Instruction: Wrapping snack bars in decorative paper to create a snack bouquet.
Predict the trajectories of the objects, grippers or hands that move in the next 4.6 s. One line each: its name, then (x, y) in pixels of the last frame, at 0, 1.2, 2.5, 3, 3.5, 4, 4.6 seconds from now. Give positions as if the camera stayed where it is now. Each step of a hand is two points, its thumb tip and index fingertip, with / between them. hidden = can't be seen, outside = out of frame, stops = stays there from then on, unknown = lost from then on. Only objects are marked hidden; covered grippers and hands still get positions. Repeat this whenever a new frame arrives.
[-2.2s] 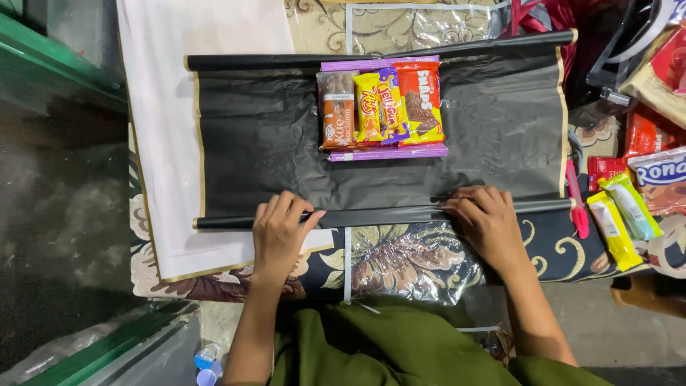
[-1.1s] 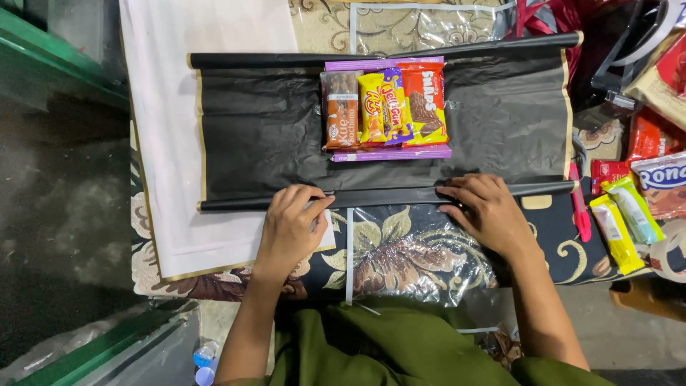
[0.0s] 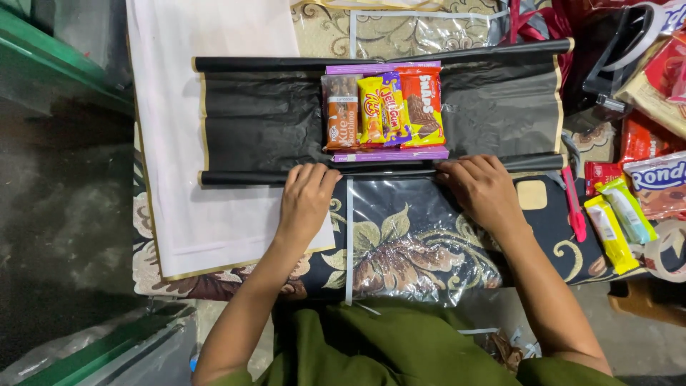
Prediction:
black gold-edged wrapping paper with snack bars: (383, 114) (379, 109) (380, 99) stops
left hand: (340, 176)/(335, 176) (334, 159)/(326, 163) (381, 138)/(384, 143) (379, 138)/(382, 140) (381, 138)/(384, 135) (379, 142)/(383, 137) (375, 140)/(380, 137)
right hand: (442, 174)/(439, 168) (404, 149)/(406, 152) (418, 137)/(417, 143) (441, 115)/(439, 119) (635, 93)/(628, 110) (640, 106)/(629, 120) (605, 116)/(598, 126)

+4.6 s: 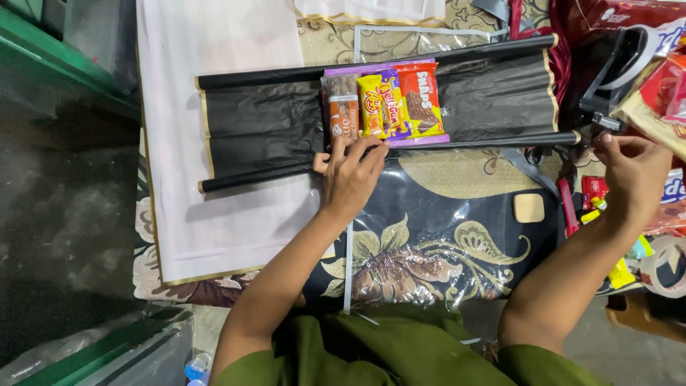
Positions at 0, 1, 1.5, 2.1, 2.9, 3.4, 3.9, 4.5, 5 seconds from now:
black gold-edged wrapping paper with snack bars: (384, 109) (386, 106) (384, 107) (384, 108) (384, 109) (387, 110) (383, 107) (370, 120) (372, 135)
left hand: (379, 149)/(385, 146) (384, 144)/(386, 147) (386, 145)/(388, 137) (369, 145)/(394, 133) (369, 157)/(398, 132) (357, 153)/(396, 132) (382, 168)/(378, 159) (361, 157)/(344, 158) (349, 136)/(309, 130)
right hand: (604, 130)/(597, 140) (407, 155)/(406, 152) (400, 141)/(436, 94) (398, 155)/(423, 115) (343, 196)/(336, 176) (275, 331)/(245, 323) (372, 56)/(390, 69) (388, 88)/(397, 93) (438, 132)/(424, 121)

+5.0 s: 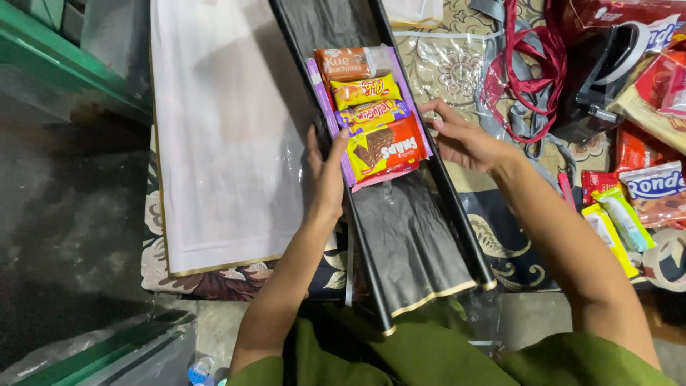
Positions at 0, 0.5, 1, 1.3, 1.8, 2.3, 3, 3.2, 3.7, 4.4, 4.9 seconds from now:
black gold-edged wrapping paper with snack bars: (371, 127) (390, 130) (420, 120) (410, 116) (407, 120) (408, 120) (412, 123) (413, 124) (406, 128) (408, 127) (403, 123)
left hand: (348, 125)/(311, 123) (371, 125)/(344, 112) (399, 137)/(370, 93) (387, 130)/(356, 103) (388, 227)/(378, 188) (398, 215)/(392, 179) (393, 209)/(401, 192) (376, 194)/(395, 189) (395, 182)/(418, 196) (397, 193)/(403, 200) (381, 195)/(385, 203)
right hand: (435, 124)/(422, 114) (413, 167)/(439, 125) (433, 161)/(470, 124) (423, 169)/(461, 118) (418, 241)/(436, 189) (400, 240)/(407, 184) (396, 200)/(391, 212) (405, 198)/(400, 210) (406, 213)/(402, 225) (396, 180)/(385, 182) (386, 181)/(383, 181)

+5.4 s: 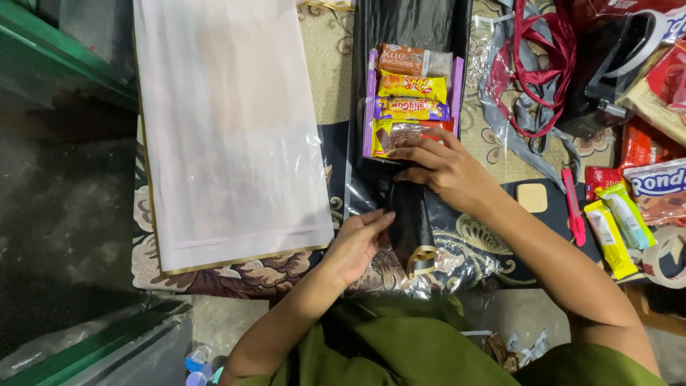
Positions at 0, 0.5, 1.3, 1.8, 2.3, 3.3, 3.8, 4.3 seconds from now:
black gold-edged wrapping paper with snack bars: (412, 114) (413, 119) (414, 123) (418, 125) (417, 122) (413, 127) (417, 135) (414, 134)
left hand: (392, 215)/(397, 209) (382, 167)/(389, 191) (407, 175)/(416, 194) (420, 187)/(426, 203) (396, 188)/(418, 202) (404, 198)/(415, 209) (366, 222)/(354, 201) (418, 235)/(386, 194)
right hand: (399, 178)/(400, 175) (400, 184)/(405, 183) (400, 227)/(397, 192) (410, 197)/(441, 226) (425, 189)/(444, 208) (441, 192)/(439, 176) (465, 224)/(470, 203) (424, 227)/(445, 185)

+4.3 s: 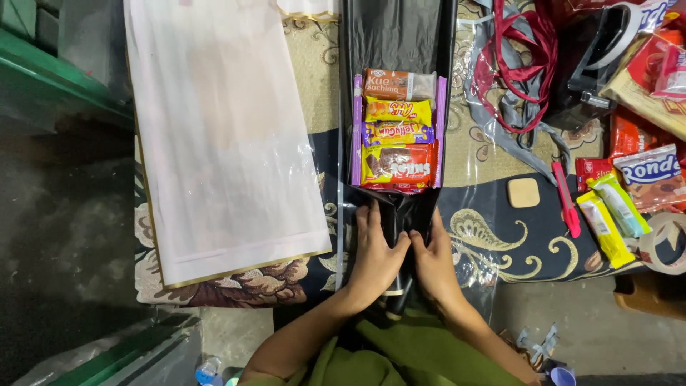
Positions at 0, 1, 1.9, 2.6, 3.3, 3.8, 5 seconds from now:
left hand: (407, 235)/(374, 197) (376, 186)/(395, 198) (355, 198)/(346, 192) (377, 197)/(386, 198) (387, 184)/(352, 189) (375, 217)/(347, 190) (365, 198)/(366, 195)
right hand: (413, 227)/(431, 185) (401, 225)/(398, 188) (448, 212)/(424, 208) (430, 189)/(398, 201) (421, 204)/(415, 194) (425, 200)/(406, 209) (412, 209)/(396, 206)

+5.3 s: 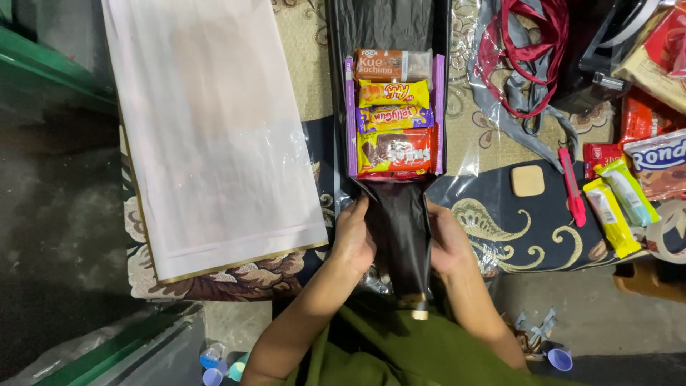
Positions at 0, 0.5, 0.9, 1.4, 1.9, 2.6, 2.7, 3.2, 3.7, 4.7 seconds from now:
black gold-edged wrapping paper with snack bars: (394, 125) (396, 122) (395, 123) (393, 126) (396, 124) (403, 123) (404, 122) (406, 120) (400, 118) (400, 107)
left hand: (366, 194)/(371, 190) (359, 188)/(383, 191) (368, 195)/(385, 194) (375, 192)/(379, 189) (387, 190)/(394, 200) (408, 186)/(410, 200) (411, 188)/(409, 200) (405, 187)/(413, 202) (387, 186)/(404, 196) (386, 175)/(393, 178)
right hand: (410, 199)/(397, 200) (407, 197)/(392, 199) (403, 195)/(388, 201) (402, 210)/(397, 220) (404, 197)/(394, 206) (411, 191)/(404, 202) (411, 191)/(405, 202) (415, 189)/(407, 206) (417, 231)/(426, 226) (397, 165)/(394, 170)

